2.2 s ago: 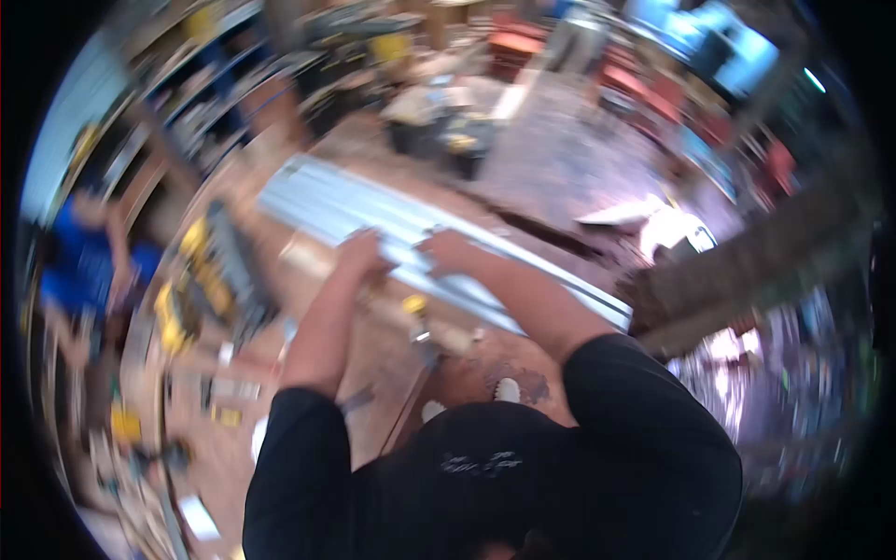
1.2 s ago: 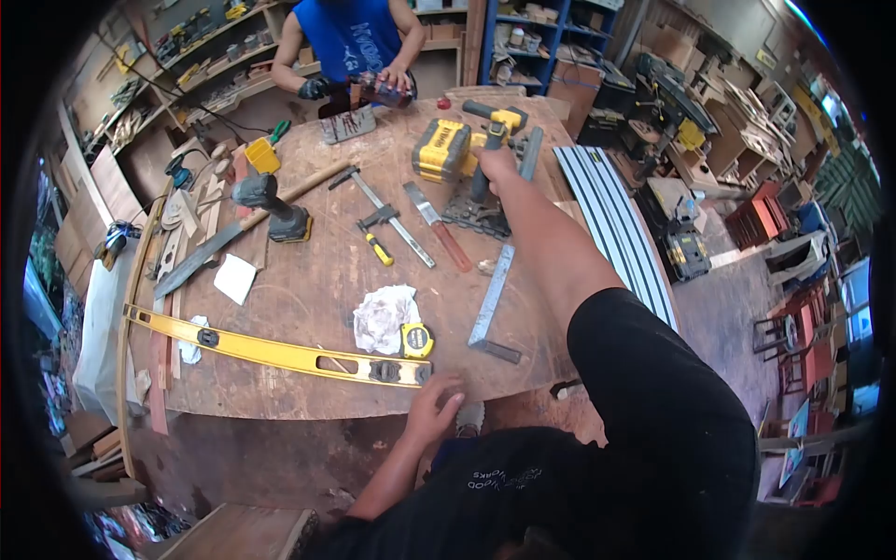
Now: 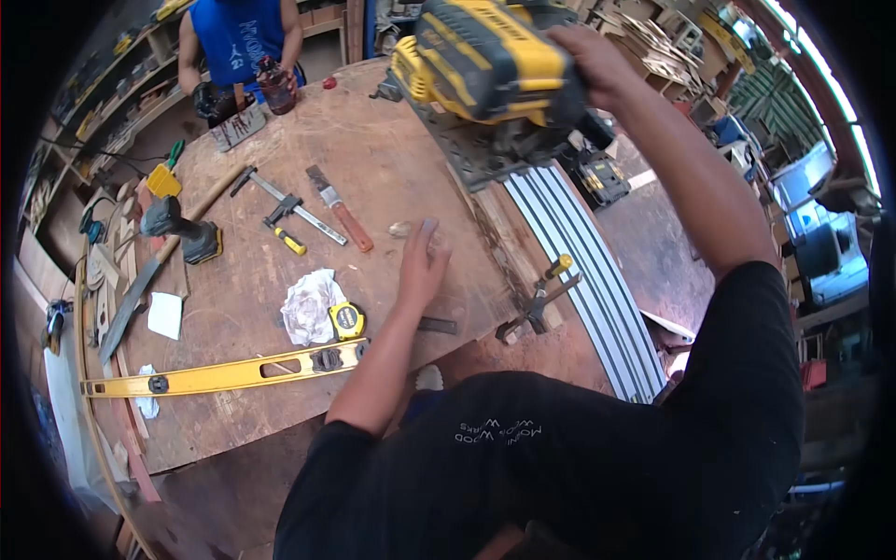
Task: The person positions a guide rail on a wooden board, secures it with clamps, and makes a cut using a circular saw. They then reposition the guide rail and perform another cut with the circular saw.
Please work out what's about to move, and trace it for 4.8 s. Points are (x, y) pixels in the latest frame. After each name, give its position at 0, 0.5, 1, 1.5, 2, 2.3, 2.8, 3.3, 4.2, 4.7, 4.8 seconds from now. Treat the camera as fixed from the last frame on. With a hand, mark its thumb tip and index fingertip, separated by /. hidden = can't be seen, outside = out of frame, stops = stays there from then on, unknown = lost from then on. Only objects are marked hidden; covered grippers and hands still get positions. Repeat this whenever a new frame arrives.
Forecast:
yellow DeWalt circular saw: (493, 87) (638, 201) (636, 274) (630, 281) (619, 279) (609, 257) (600, 239) stops
silver guide rail with black stripes: (577, 259) (566, 236) (557, 226) (556, 224) (552, 215) (545, 196) (532, 179) (586, 320) (593, 329) stops
left hand: (445, 246)/(435, 221) (546, 224)/(535, 196) (543, 235)/(532, 205) (543, 234)/(533, 203) (529, 219)/(532, 203) (532, 214)/(535, 202) (525, 215)/(536, 193) (524, 211)/(537, 193) (604, 393)/(602, 384) (674, 327)/(673, 320) (674, 326)/(672, 318)
right hand: (541, 32)/(534, 36) (692, 198)/(682, 186) (689, 270)/(678, 257) (682, 279)/(673, 265) (671, 288)/(665, 269) (660, 270)/(654, 250) (645, 243)/(640, 231) (697, 357)/(696, 350) (663, 362)/(657, 360) (690, 359)/(687, 363) (685, 357)/(682, 361)

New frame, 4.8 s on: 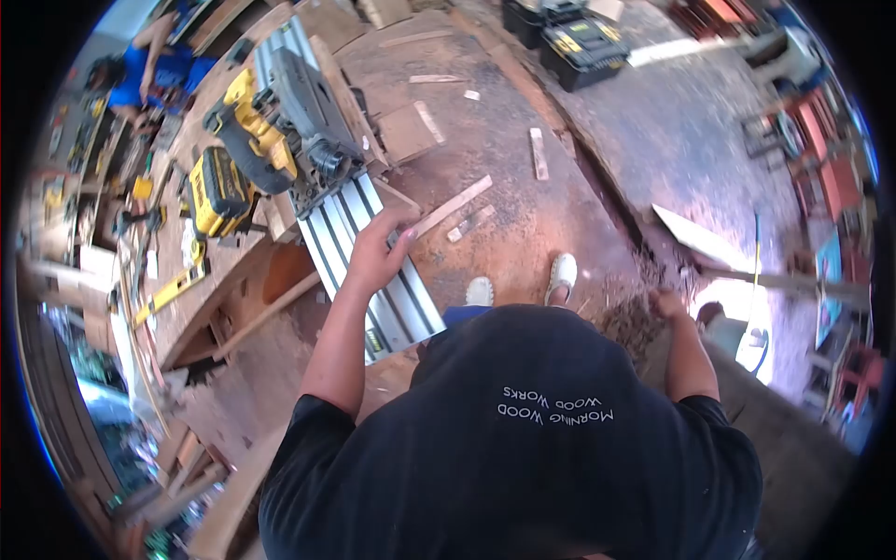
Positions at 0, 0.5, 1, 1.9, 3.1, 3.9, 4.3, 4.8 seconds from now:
silver guide rail with black stripes: (347, 231) (347, 231) (347, 231) (316, 128) (345, 220) (341, 217) (337, 216) (292, 94)
left hand: (410, 235)/(413, 219) (454, 204)/(446, 192) (420, 164)/(414, 162) (370, 183)/(369, 186) (364, 190)/(365, 189) stops
right hand: (648, 290)/(647, 294) (585, 106)/(584, 109) (464, 49)/(471, 56) (300, 45)/(306, 48) stops

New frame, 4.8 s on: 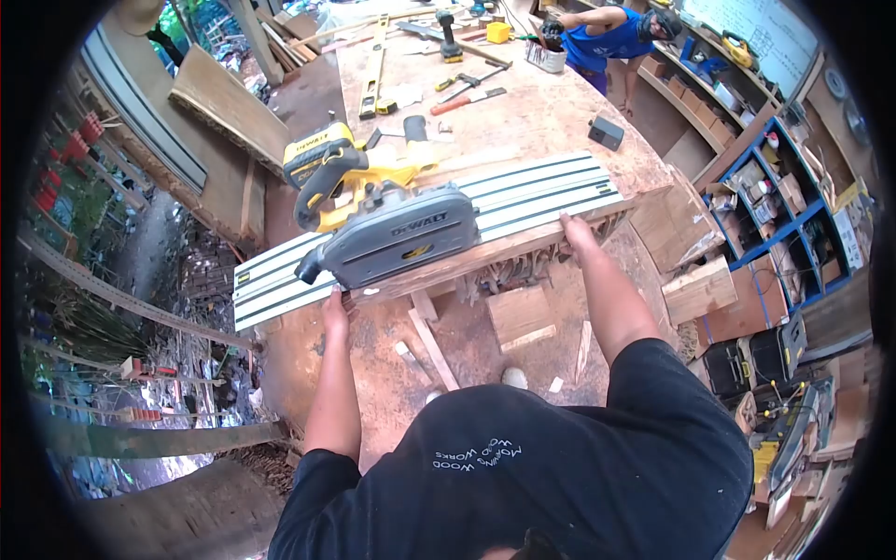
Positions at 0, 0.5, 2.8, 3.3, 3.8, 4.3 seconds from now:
left hand: (334, 286)/(349, 289) (367, 328)/(364, 329) (347, 446)/(350, 448) (354, 442)/(354, 441) stops
right hand: (562, 212)/(561, 218) (559, 215)/(556, 225) (374, 258)/(360, 223) stops

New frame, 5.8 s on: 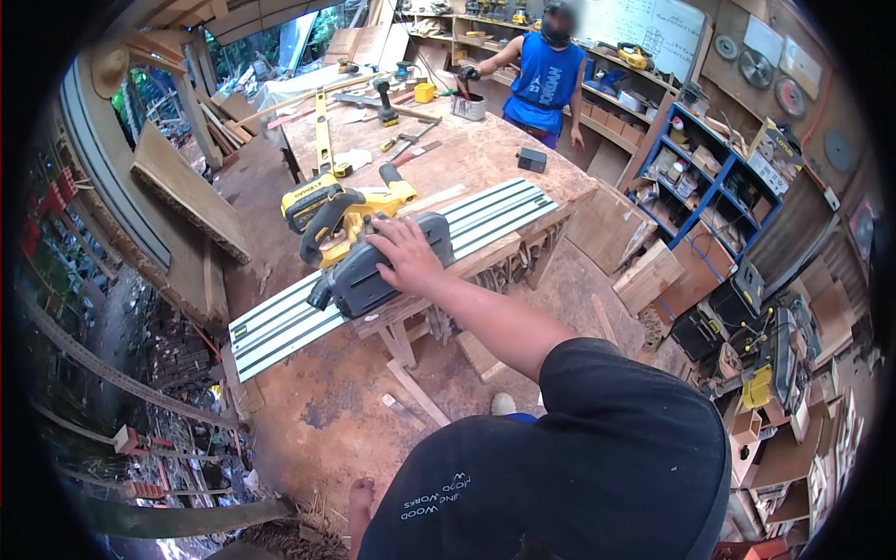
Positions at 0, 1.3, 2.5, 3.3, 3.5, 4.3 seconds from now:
yellow DeWalt circular saw: (357, 235) (357, 235) (366, 224) stops
left hand: (371, 477)/(372, 478) (380, 478)/(379, 480) (362, 190)/(350, 174) stops

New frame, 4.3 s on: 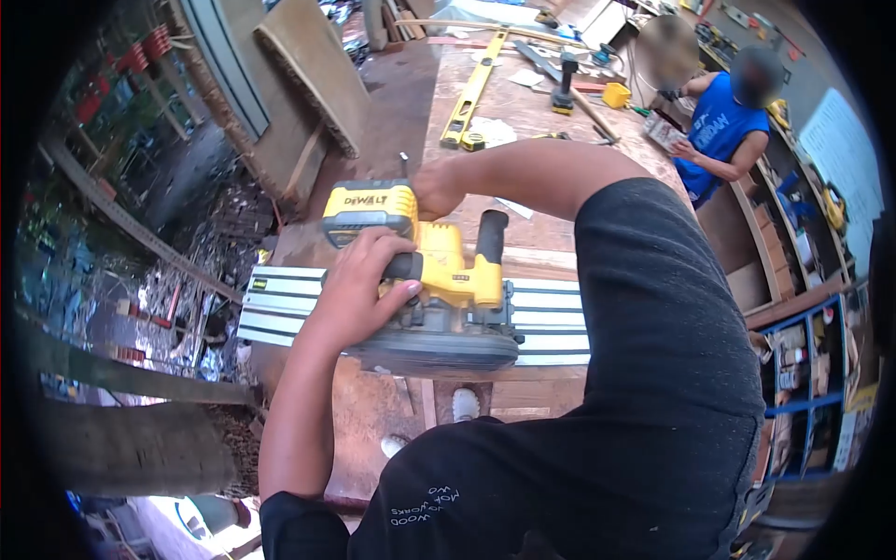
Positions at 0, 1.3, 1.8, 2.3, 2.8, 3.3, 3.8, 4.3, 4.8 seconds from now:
yellow DeWalt circular saw: (427, 273) (424, 280) (417, 282) (417, 282) (417, 282) (417, 282) (413, 291) (427, 308) (424, 296)
silver guide rail with black stripes: (525, 322) (525, 322) (525, 322) (525, 322) (525, 322) (525, 322) (525, 322) (525, 322) (358, 324)
bar clamp with yellow handle: (407, 171) (407, 203) stops
left hand: (410, 284)/(408, 248) (395, 297)/(405, 254) (259, 288)/(261, 259) (217, 300)/(220, 279) (221, 232)/(228, 219) (269, 190)/(282, 180) (379, 145)/(399, 142) (463, 186)/(484, 195) (496, 295)/(514, 304)
right hand: (421, 218)/(417, 207) (446, 201)/(452, 174) (462, 513)/(485, 516) (380, 516)/(391, 517) (297, 399)/(317, 403) (253, 324)/(281, 332) (322, 323)/(330, 348) (333, 345)/(340, 359) (329, 330)/(335, 347)

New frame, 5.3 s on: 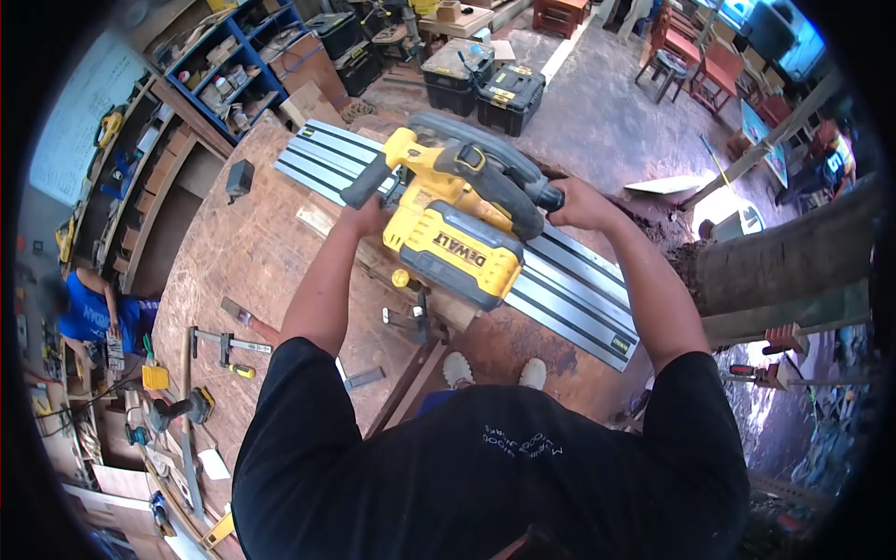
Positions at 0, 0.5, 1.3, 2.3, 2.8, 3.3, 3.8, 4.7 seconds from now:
yellow DeWalt circular saw: (455, 210) (457, 217) (505, 237) (547, 255) (548, 249) (549, 254) (539, 255) (561, 275)
silver guide rail with black stripes: (532, 273) (519, 279) (408, 194) (439, 219) (441, 221) (441, 219) (451, 221) (457, 222)
left hand: (391, 209)/(383, 206) (373, 189)/(372, 187) (377, 199)/(368, 186) (405, 204)/(374, 173) stops
right hand: (552, 219)/(548, 204) (496, 194)/(493, 175) (547, 185)/(536, 225) (635, 237)/(605, 261) (656, 247)/(624, 273) (655, 246)/(625, 272) (652, 244)/(628, 279) (628, 232)/(610, 266)

